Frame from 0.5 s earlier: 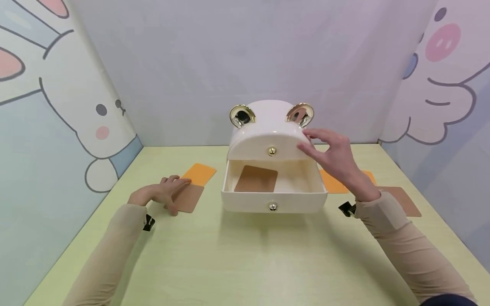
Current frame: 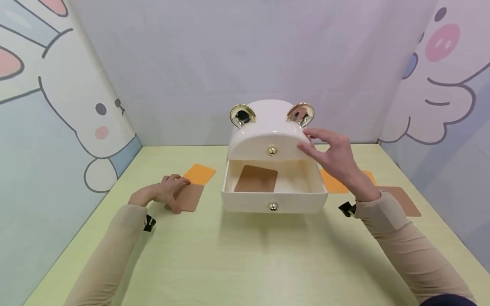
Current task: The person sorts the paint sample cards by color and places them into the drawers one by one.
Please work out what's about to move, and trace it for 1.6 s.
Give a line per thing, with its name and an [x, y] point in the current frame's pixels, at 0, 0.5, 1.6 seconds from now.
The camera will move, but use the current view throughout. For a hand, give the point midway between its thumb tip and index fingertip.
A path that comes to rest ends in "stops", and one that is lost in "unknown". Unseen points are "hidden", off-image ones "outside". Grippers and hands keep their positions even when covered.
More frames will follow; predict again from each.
brown paint sample card: [185, 197] [189, 184] [222, 172]
left hand: [183, 200] [186, 187] [219, 179]

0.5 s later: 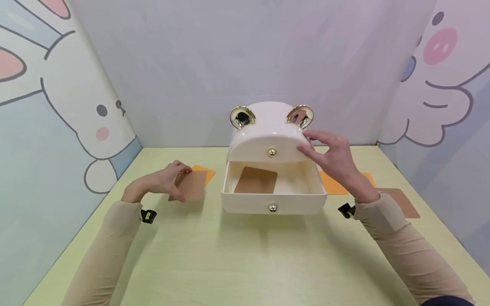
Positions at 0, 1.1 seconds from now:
brown paint sample card: [189, 185] [223, 173]
left hand: [186, 188] [219, 180]

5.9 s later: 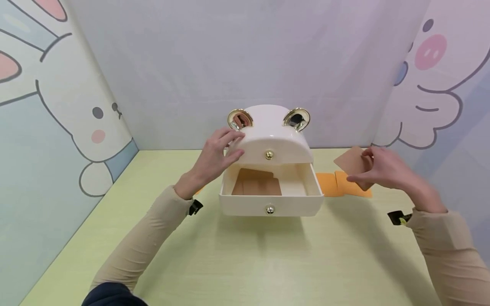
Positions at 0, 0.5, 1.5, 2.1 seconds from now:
brown paint sample card: [356, 167] [331, 163] [297, 178] [286, 188]
right hand: [359, 170] [333, 167] [301, 187] [296, 188]

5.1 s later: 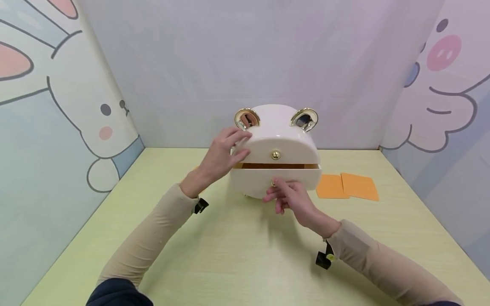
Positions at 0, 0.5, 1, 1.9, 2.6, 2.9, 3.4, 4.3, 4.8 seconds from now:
white curved drawer with gold knob: [264, 195] [264, 195] [264, 195] [272, 192] [273, 196] [274, 201] [274, 205] [275, 212] [276, 213]
right hand: [271, 189] [271, 184] [270, 187] [269, 198] [269, 206] [270, 213] [271, 222] [272, 238] [328, 184]

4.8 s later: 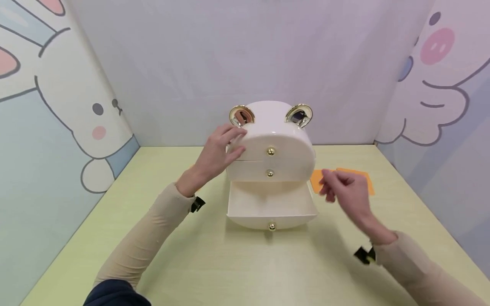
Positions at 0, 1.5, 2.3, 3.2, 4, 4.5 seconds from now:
orange paint sample card: [357, 179] [349, 168] [343, 173] [299, 201] [267, 204] [267, 204]
right hand: [324, 180] [351, 173] [346, 181] [303, 208] [299, 198] [329, 179]

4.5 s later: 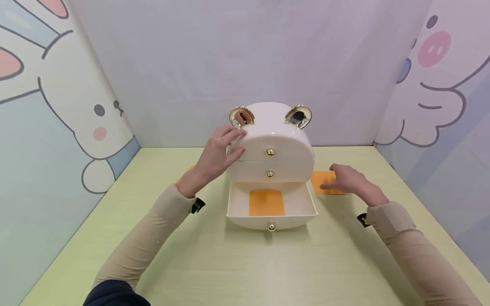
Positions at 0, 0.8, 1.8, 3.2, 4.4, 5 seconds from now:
orange paint sample card: [328, 183] [327, 183] [326, 185] [306, 200] [276, 204] [266, 201]
left hand: [245, 141] [245, 142] [245, 142] [245, 142] [245, 142] [232, 138]
right hand: [328, 180] [329, 185] [328, 188] [310, 208] [289, 206] [303, 146]

